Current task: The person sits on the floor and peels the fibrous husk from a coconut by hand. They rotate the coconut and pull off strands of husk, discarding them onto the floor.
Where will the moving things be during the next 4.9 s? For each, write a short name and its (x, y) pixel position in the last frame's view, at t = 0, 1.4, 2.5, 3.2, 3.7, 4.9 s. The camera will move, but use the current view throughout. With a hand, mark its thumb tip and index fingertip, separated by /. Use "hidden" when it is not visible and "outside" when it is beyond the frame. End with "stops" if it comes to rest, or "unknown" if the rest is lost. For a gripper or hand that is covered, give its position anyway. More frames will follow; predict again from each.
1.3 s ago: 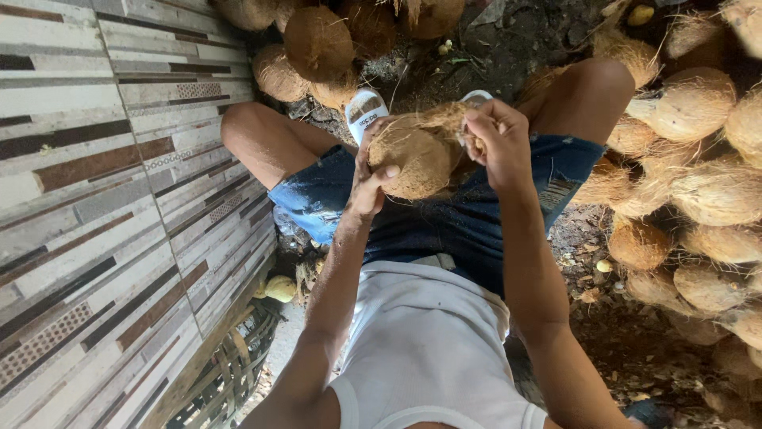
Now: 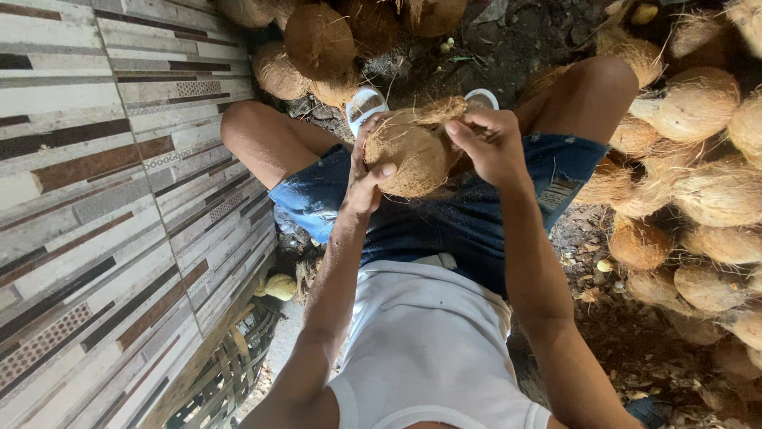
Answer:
bunch of torn husk strands: hidden hidden hidden (485, 147) (489, 131) (477, 121)
left hand: (394, 172)/(380, 117) (401, 172)/(383, 113) (391, 174)/(381, 120) (401, 177)/(388, 117) (404, 165)/(385, 111) (379, 149)/(396, 129)
right hand: (449, 126)/(456, 150) (456, 121)/(477, 156) (488, 112)/(479, 109) (480, 120)/(478, 131) (465, 119)/(473, 139) (446, 125)/(452, 115)

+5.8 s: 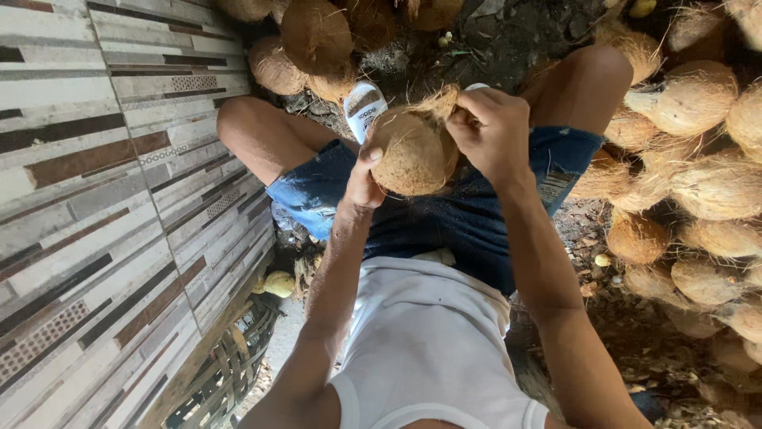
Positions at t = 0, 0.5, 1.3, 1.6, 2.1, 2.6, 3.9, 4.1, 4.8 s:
bunch of torn husk strands: (469, 120) (482, 115) (503, 107) (478, 122) (476, 127) (470, 123) (452, 120) (459, 123) (472, 123)
left hand: (384, 156)/(390, 121) (382, 152)/(386, 120) (407, 181)/(389, 104) (369, 147)/(393, 131) (369, 155)/(394, 141) (371, 151)/(393, 135) (370, 156)/(391, 136) (366, 156)/(388, 138) (378, 156)/(371, 127)
right hand: (464, 112)/(459, 122) (454, 109)/(454, 124) (483, 108)/(478, 124) (447, 123)/(466, 144) (456, 132)/(451, 137) (436, 133)/(459, 132) (467, 103)/(441, 100) (446, 132)/(443, 117) (441, 124)/(454, 114)

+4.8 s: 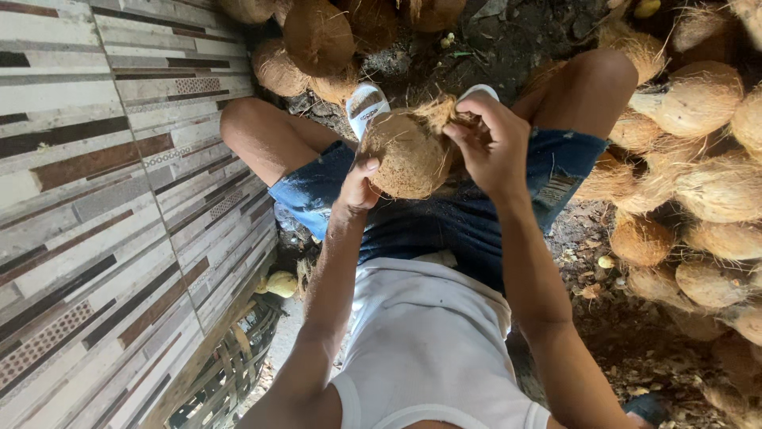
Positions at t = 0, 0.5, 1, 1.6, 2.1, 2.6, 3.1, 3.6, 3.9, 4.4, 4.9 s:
brown coconut with husk tuft: (407, 155) (406, 162) (404, 161) (402, 158) (400, 157) (408, 180) (411, 194) (410, 194) (412, 188) (416, 145) (420, 134)
bunch of torn husk strands: (473, 125) (494, 115) (517, 104) (456, 141) (469, 94) (474, 40) outside outside outside outside outside
left hand: (379, 157)/(373, 128) (377, 165)/(376, 129) (369, 170)/(390, 143) (368, 161)/(384, 137) (367, 166)/(384, 136) (374, 195)/(397, 167) (378, 209)/(394, 180) (374, 209)/(391, 179) (376, 203)/(397, 172) (383, 154)/(400, 120) (396, 157)/(371, 117)
right hand: (442, 126)/(454, 116) (469, 126)/(458, 116) (513, 85)/(508, 80) (446, 134)/(441, 123) (461, 89)/(465, 79) (474, 40)/(476, 27) outside (438, 19)/outside outside (490, 77)/(489, 96) (474, 96)/(486, 83)

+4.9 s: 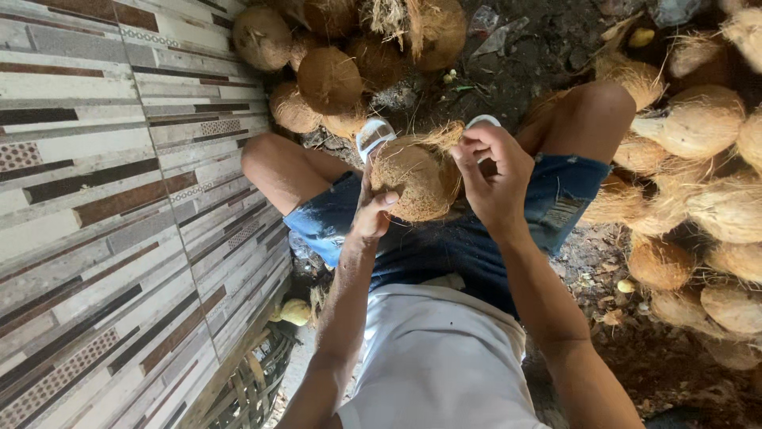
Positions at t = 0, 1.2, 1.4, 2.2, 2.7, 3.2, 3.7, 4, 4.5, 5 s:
left hand: (396, 198)/(373, 162) (409, 207)/(383, 149) (407, 204)/(382, 154) (408, 193)/(377, 150) (413, 201)/(384, 145) (411, 199)/(381, 147) (416, 202)/(388, 146) (409, 195)/(380, 160) (414, 206)/(393, 148) (408, 197)/(377, 161)
right hand: (455, 149)/(464, 137) (458, 137)/(464, 137) (459, 134)/(462, 138) (456, 132)/(465, 139) (459, 129)/(468, 130) (455, 130)/(463, 129) (453, 139)/(467, 145) (457, 138)/(463, 151) (455, 147)/(470, 158) (455, 152)/(478, 165)

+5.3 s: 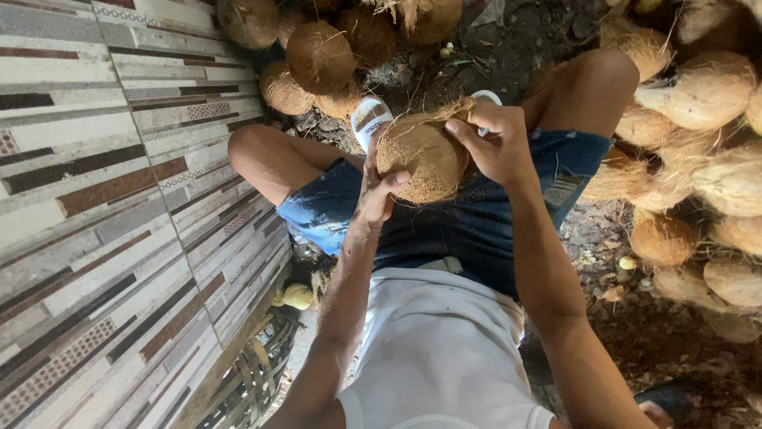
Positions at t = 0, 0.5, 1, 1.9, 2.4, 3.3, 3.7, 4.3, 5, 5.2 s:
brown coconut with husk tuft: (421, 158) (425, 161) (418, 164) (417, 166) (410, 166) (410, 163) (410, 166) (419, 172) (413, 170) (409, 170)
left hand: (411, 178)/(381, 123) (420, 185)/(393, 123) (409, 193)/(390, 133) (396, 179)/(375, 134) (395, 180)/(371, 142) (387, 178)/(370, 140) (391, 177)/(373, 139) (400, 179)/(382, 141) (380, 175)/(393, 148) (375, 172)/(390, 150)
right hand: (452, 123)/(470, 146) (466, 125)/(500, 148) (465, 134)/(477, 167) (458, 135)/(468, 162) (456, 126)/(456, 151) (456, 119)/(473, 103) (446, 160)/(434, 140) (465, 115)/(459, 126) (461, 127)/(461, 107) (452, 133)/(451, 114)

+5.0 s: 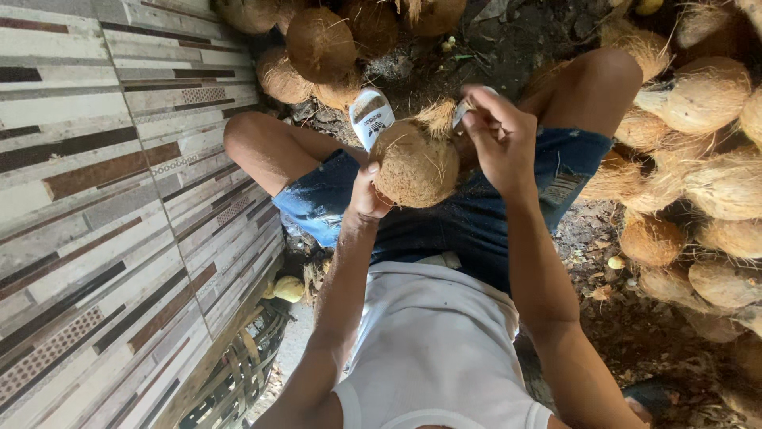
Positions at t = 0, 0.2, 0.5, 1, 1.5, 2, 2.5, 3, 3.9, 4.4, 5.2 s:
left hand: (381, 166)/(394, 140) (375, 164)/(391, 142) (378, 158)/(394, 134) (392, 167)/(385, 135) (393, 168)/(378, 133) (403, 178)/(376, 131) (414, 181)/(402, 130) (424, 196)/(408, 125) (431, 188)/(409, 121) (419, 175)/(403, 125) (419, 184)/(399, 121)
right hand: (468, 119)/(470, 99) (459, 125)/(459, 106) (444, 130)/(454, 123) (469, 112)/(479, 109) (468, 109)/(470, 115) (468, 112)/(465, 97) (471, 112)/(469, 125) (478, 140)/(479, 150) (455, 122)/(461, 127) (486, 107)/(487, 101) (484, 98)/(474, 123)

